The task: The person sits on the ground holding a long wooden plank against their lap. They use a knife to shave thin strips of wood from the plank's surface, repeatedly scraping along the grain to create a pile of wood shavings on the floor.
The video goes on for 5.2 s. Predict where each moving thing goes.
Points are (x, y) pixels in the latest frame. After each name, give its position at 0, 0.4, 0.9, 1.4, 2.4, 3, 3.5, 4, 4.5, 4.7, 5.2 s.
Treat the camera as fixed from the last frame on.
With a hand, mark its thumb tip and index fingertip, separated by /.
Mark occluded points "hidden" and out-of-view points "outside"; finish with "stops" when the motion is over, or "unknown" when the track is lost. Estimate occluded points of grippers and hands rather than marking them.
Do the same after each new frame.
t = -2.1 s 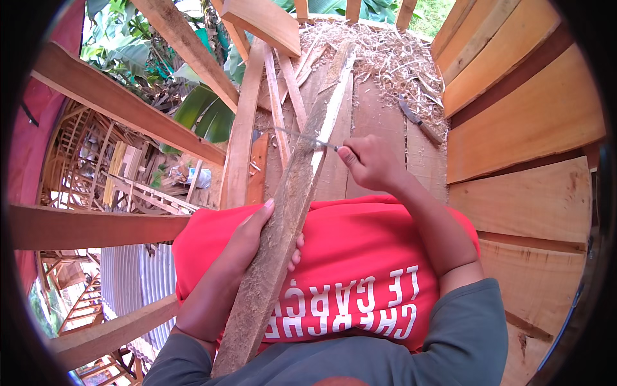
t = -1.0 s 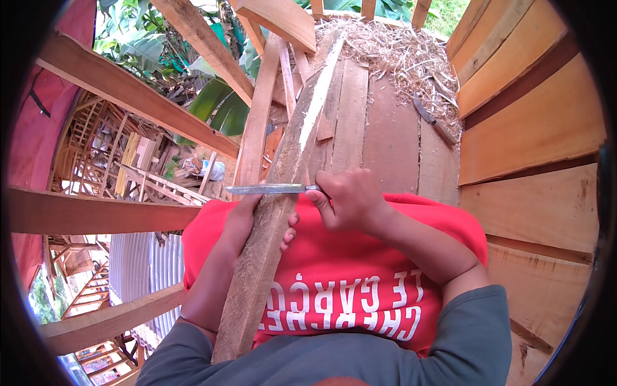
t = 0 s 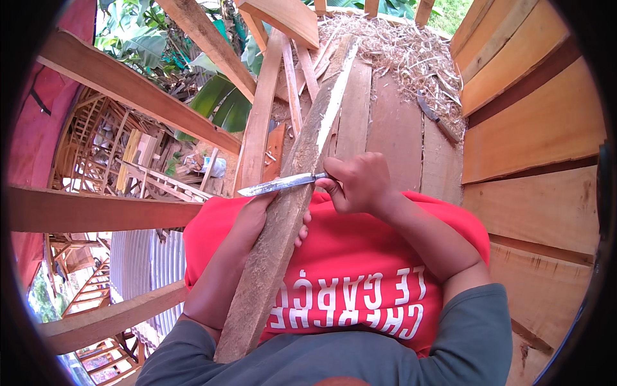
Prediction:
straight-bladed knife with dark handle: (301, 179) (322, 136) (303, 172) (295, 185) (306, 161) (339, 112) (321, 135) (319, 147) (407, 103) (445, 72) (357, 118)
right hand: (316, 178)/(340, 180) (340, 144)/(357, 154) (322, 173)/(342, 176) (315, 188)/(337, 188) (324, 164)/(343, 168) (353, 124)/(367, 133) (340, 136)/(342, 151) (321, 152)/(347, 176) (393, 111)/(400, 121) (425, 81)/(440, 89) (370, 127)/(368, 123)

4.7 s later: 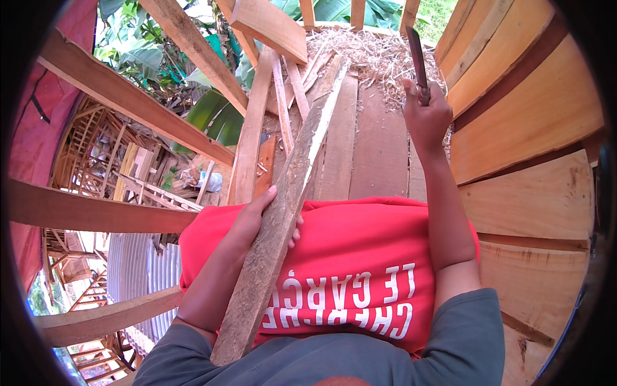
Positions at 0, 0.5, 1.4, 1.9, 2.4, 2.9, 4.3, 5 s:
straight-bladed knife with dark handle: (421, 77) (340, 127) (301, 168) (318, 149) (325, 143) (314, 144) (322, 131) (330, 136)
left hand: (273, 187)/(296, 200) (272, 187)/(295, 199) (270, 188)/(293, 204) (272, 195)/(295, 210) (273, 192)/(293, 208) (271, 192)/(292, 208) (277, 196)/(296, 211) (276, 197)/(298, 213)
right hand: (403, 88)/(418, 94) (352, 136)/(352, 132) (318, 162)/(330, 177) (337, 143)/(348, 160) (338, 135)/(349, 153) (336, 136)/(347, 154) (331, 136)/(346, 147) (329, 132)/(352, 152)

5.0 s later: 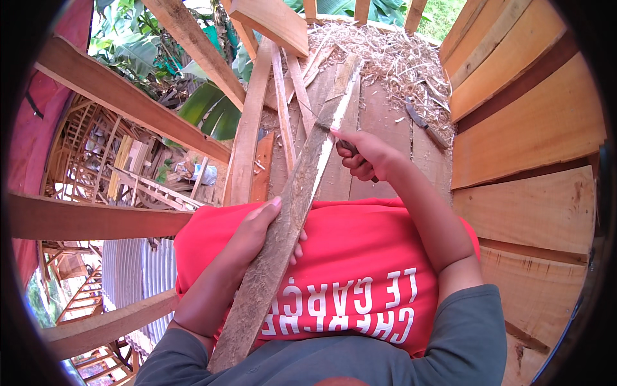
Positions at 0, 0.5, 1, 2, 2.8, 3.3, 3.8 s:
straight-bladed knife with dark handle: (334, 135) (329, 126) (342, 128) (330, 119) (448, 68) (337, 130) (311, 166)
left hand: (277, 199)/(299, 216) (275, 201)/(296, 215) (276, 200)/(298, 216) (276, 201)/(296, 215) (272, 201)/(293, 213) (271, 197)/(294, 212) (267, 191)/(293, 207)
right hand: (333, 130)/(356, 152) (327, 135)/(348, 153) (341, 119)/(358, 146) (338, 123)/(354, 152) (433, 74)/(450, 89) (349, 141)/(352, 138) (322, 171)/(336, 175)

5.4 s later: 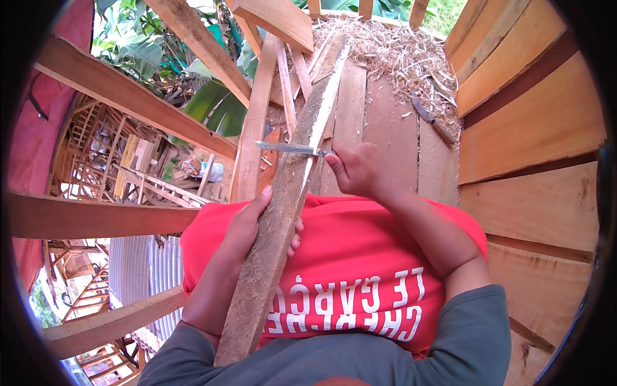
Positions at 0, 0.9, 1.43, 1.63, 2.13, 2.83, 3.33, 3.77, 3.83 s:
long rough wooden plank: (288, 190) (289, 191) (288, 190) (295, 193) (291, 192) (294, 195) (298, 196) (296, 199) (302, 201)
straight-bladed knife with dark handle: (308, 151) (309, 145) (304, 155) (328, 122) (328, 124) (335, 118) (342, 113) (333, 122) (375, 93)
left hand: (267, 185)/(297, 199) (267, 186)/(296, 201) (269, 188)/(298, 202) (273, 193)/(301, 208) (272, 189)/(298, 205) (272, 193)/(296, 210) (275, 194)/(300, 210) (278, 198)/(304, 215) (280, 200)/(305, 217)
right hand: (323, 159)/(338, 160) (325, 148)/(337, 150) (323, 152)/(336, 155) (340, 134)/(349, 142) (338, 136)/(351, 145) (341, 132)/(351, 144) (348, 123)/(356, 134) (360, 117)/(367, 130) (370, 108)/(376, 122)

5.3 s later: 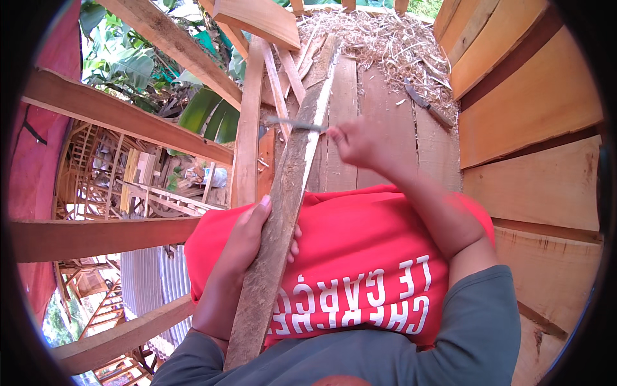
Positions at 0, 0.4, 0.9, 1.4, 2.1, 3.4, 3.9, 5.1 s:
long rough wooden plank: (286, 197) (288, 197) (293, 197) (296, 199) (298, 199) stops
straight-bladed knife with dark handle: (312, 127) (318, 129) (328, 117) (325, 115) (328, 112) (334, 100) (342, 111) (346, 94)
left hand: (267, 196)/(292, 211) (267, 197)/(293, 213) (271, 198)/(296, 213) (275, 200)/(298, 216) (277, 197)/(300, 215) (279, 200)/(302, 216) (281, 202)/(302, 218) (282, 204)/(306, 219)
right hand: (323, 145)/(338, 153) (332, 135)/(347, 146) (338, 125)/(354, 134) (338, 124)/(352, 133) (340, 118)/(354, 128) (337, 109)/(352, 121) (339, 105)/(360, 128) (345, 98)/(370, 123)

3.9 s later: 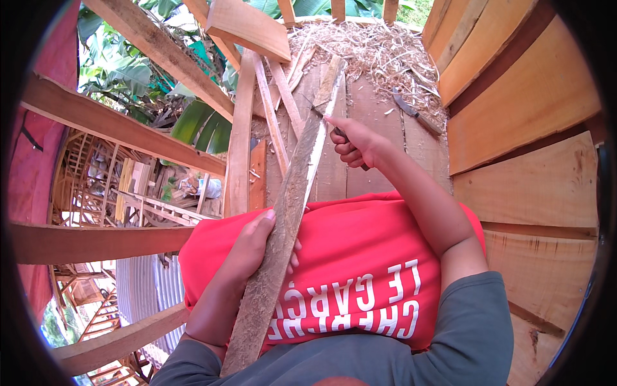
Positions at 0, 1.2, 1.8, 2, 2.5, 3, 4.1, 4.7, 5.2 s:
long rough wooden plank: (290, 210) (291, 210) (292, 210) (291, 210) (292, 210) (288, 212) (279, 207) stops
straight-bladed knife with dark handle: (330, 123) (333, 105) (367, 101) (377, 103) (405, 68) (312, 147) (307, 154) (315, 120) (317, 117)
left hand: (271, 212)/(292, 227) (272, 214)/(296, 228) (273, 213)/(295, 228) (272, 214)/(294, 229) (272, 212)/(294, 227) (270, 211)/(296, 226) (261, 209)/(287, 224) stops
right hand: (327, 116)/(348, 138) (333, 109)/(357, 133) (363, 81)/(372, 111) (369, 99)/(389, 103) (407, 82)/(411, 79) (325, 143)/(338, 147) (325, 148)/(340, 151) (322, 140)/(338, 143) (324, 134)/(338, 140)

